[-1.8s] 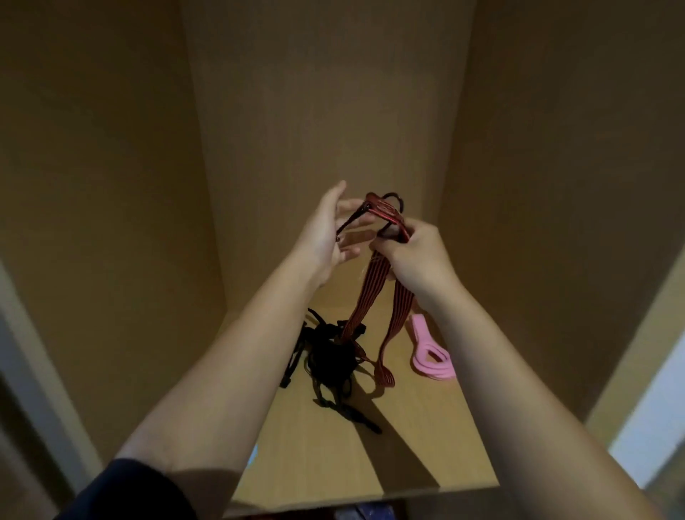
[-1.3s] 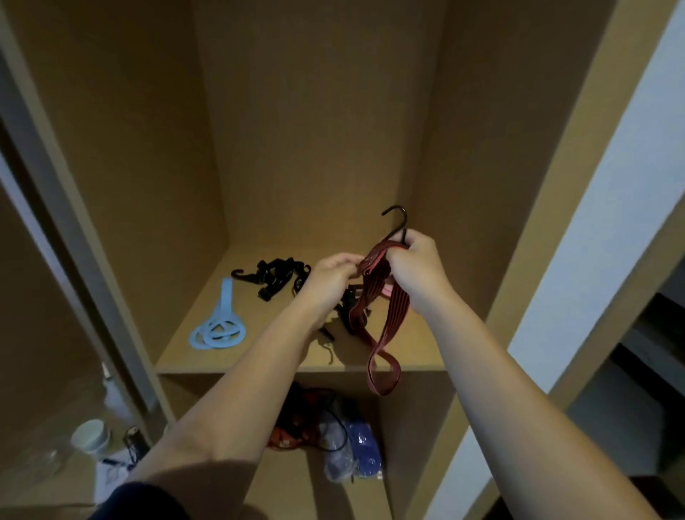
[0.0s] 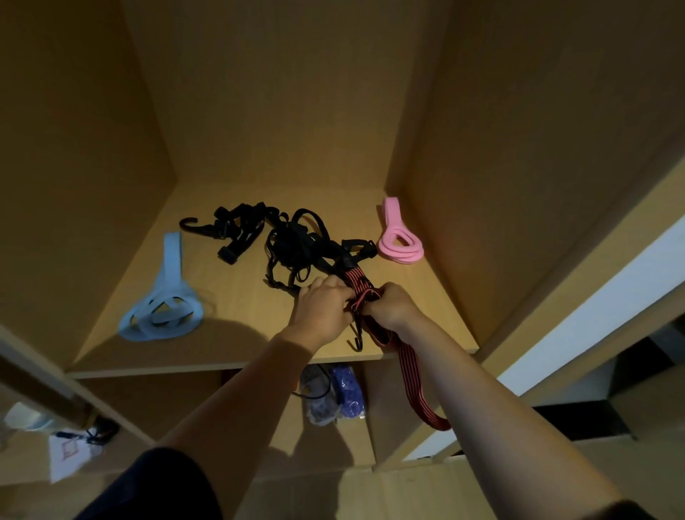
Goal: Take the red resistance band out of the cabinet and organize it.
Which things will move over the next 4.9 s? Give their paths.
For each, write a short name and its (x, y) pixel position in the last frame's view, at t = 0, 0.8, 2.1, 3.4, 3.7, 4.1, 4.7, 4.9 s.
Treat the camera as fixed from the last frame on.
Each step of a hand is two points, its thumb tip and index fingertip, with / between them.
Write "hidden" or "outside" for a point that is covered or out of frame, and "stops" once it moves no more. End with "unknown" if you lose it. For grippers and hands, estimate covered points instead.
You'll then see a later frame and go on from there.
red striped resistance band with hooks: (383, 327) (390, 325) (364, 408) (337, 407) (314, 394) (335, 414) (313, 381) (312, 388)
left hand: (352, 307)/(355, 284) (365, 292)/(371, 277) (372, 328)/(397, 353) (329, 290)/(357, 298) (320, 300)/(334, 288) (291, 268)/(322, 264) (312, 314)/(346, 319) (305, 297)/(341, 321)
right hand: (360, 309)/(368, 302) (373, 294)/(374, 296) (350, 288)/(346, 285) (326, 319)/(358, 268) (328, 337)/(367, 283) (308, 365)/(302, 389) (301, 376)/(292, 395) (292, 373)/(284, 373)

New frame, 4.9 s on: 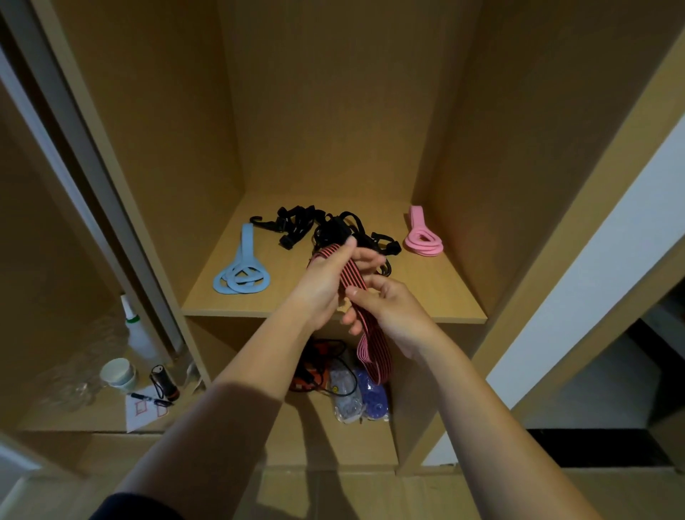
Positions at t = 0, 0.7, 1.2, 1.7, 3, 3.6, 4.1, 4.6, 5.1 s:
red striped resistance band with hooks: (358, 300) (358, 303) (346, 329) (357, 350) (348, 347) (349, 331) (340, 301) (355, 308) (345, 322)
left hand: (356, 239)/(378, 259) (343, 249)/(355, 259) (332, 294)/(362, 307) (328, 313)/(368, 351) (373, 297)/(381, 291) (380, 267)/(378, 270) (348, 207)/(359, 218) (342, 250)/(360, 271) (362, 282)/(375, 286)
right hand: (345, 288)/(340, 289) (351, 304)/(357, 267) (360, 305)/(352, 284) (356, 285)/(338, 312) (357, 265)/(355, 288) (355, 282)/(361, 272) (326, 303)/(329, 295) (348, 270)/(340, 268) (388, 275)/(381, 279)

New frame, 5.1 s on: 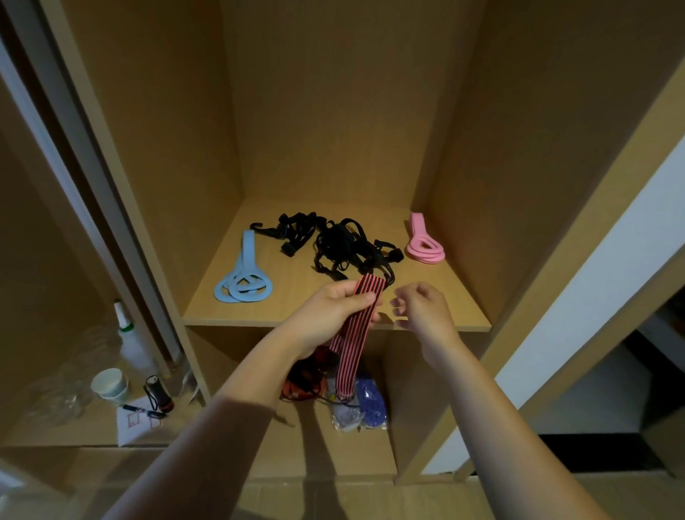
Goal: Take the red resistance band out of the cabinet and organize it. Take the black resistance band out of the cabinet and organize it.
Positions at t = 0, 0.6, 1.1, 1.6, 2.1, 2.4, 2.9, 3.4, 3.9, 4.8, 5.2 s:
red striped resistance band with hooks: (355, 332) (371, 259) (401, 221) (381, 240) (377, 224) (378, 216) (383, 227) stops
bunch of black resistance bands with hooks: (334, 241) (334, 241) (364, 216) (350, 239) (343, 232) (340, 219) (330, 230) (329, 229) (319, 221) (322, 239) (326, 234)
light blue resistance band: (245, 274) (245, 274) (245, 274) (245, 274) (245, 274) (245, 274) (245, 274) (245, 274) (239, 284) (256, 254) (264, 235)
left hand: (373, 292)/(386, 296) (375, 187)/(391, 188) (371, 199)/(373, 200) (363, 237)/(356, 233) (363, 234)/(362, 225) (347, 211)/(346, 200) (330, 222)/(305, 215) (327, 227)/(320, 217) (269, 232)/(253, 225) (263, 219)/(256, 218) (275, 204)/(261, 202)
right hand: (397, 284)/(390, 288) (350, 265)/(350, 252) (390, 195)/(387, 197) (372, 216)/(374, 222) (372, 210)/(388, 214) (366, 211)/(377, 211) (333, 259)/(349, 239) (332, 252)/(341, 242) (314, 226)/(320, 221) (296, 237)/(296, 230) (298, 238)/(301, 231)

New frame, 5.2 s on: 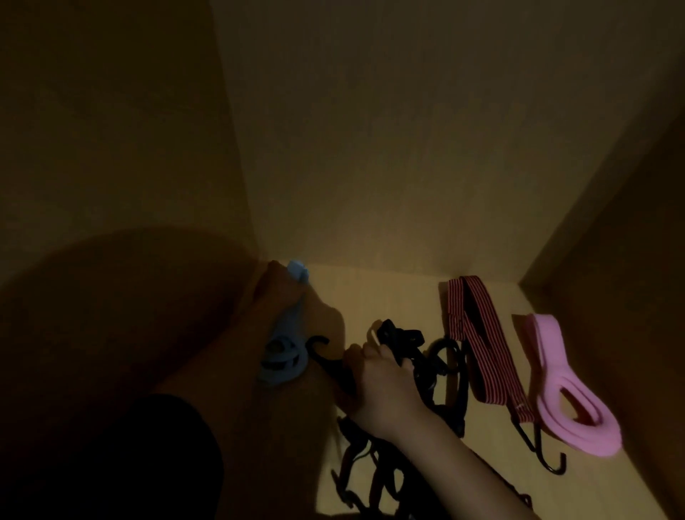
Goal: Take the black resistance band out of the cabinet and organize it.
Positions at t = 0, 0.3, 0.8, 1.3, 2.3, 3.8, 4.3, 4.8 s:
bunch of black resistance bands with hooks: (396, 413) (401, 418) (396, 445) (377, 440) outside outside outside outside
light blue resistance band: (286, 335) (285, 341) (278, 354) stops
left hand: (305, 284)/(284, 275) (308, 287)/(283, 262) (353, 329)/(366, 354) (273, 308)/(319, 334) (301, 456)/(335, 514) outside outside outside
right hand: (339, 382)/(345, 356) (351, 375)/(348, 358) (333, 375)/(347, 360) (306, 437)/(366, 352) (412, 284)/(357, 344) outside outside outside

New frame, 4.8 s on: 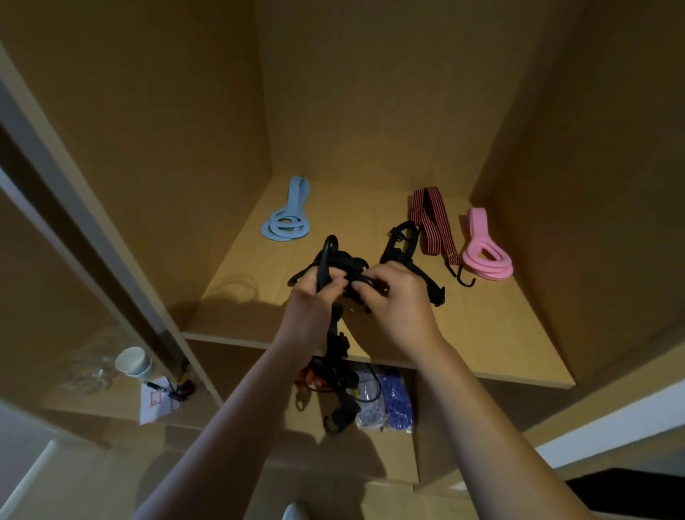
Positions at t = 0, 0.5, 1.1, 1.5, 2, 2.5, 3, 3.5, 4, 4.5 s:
bunch of black resistance bands with hooks: (337, 311) (339, 293) (328, 276) (323, 288) (327, 295) (326, 301) (335, 292) (328, 282) (334, 292) (332, 296)
left hand: (340, 278)/(351, 276) (344, 249)/(351, 237) (303, 169)/(313, 180) (298, 180)/(319, 184) (281, 207)/(301, 208) (282, 207)/(305, 212) (301, 214)/(355, 237) (315, 189)/(324, 187) (311, 189)/(325, 184) (329, 205)/(327, 214)
right hand: (354, 280)/(352, 280) (345, 186)/(351, 205) (300, 322)/(304, 320) (297, 324)/(294, 300) (308, 318)/(309, 305) (317, 322)/(324, 318) (322, 303)/(317, 298) (308, 341)/(317, 290) (334, 386)/(328, 388) (330, 379)/(338, 368)

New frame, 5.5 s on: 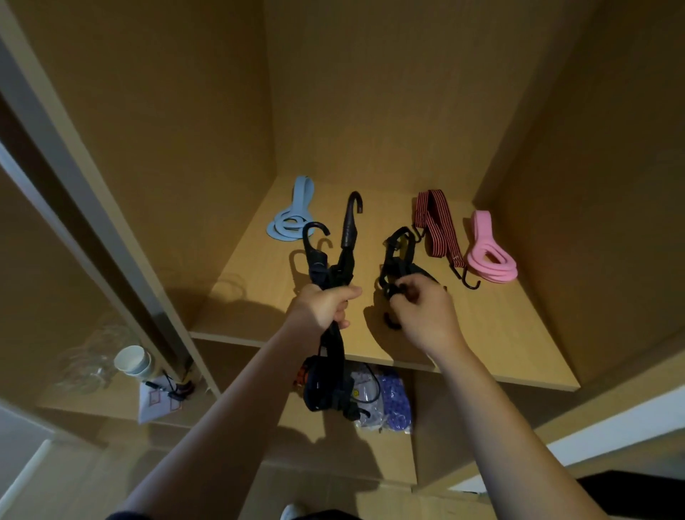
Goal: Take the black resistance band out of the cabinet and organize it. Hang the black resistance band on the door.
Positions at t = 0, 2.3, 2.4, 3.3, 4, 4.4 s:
bunch of black resistance bands with hooks: (331, 322) (408, 391) (409, 391) outside hidden hidden
left hand: (360, 291)/(357, 294) (384, 288)/(411, 319) (396, 304)/(425, 334) outside unknown

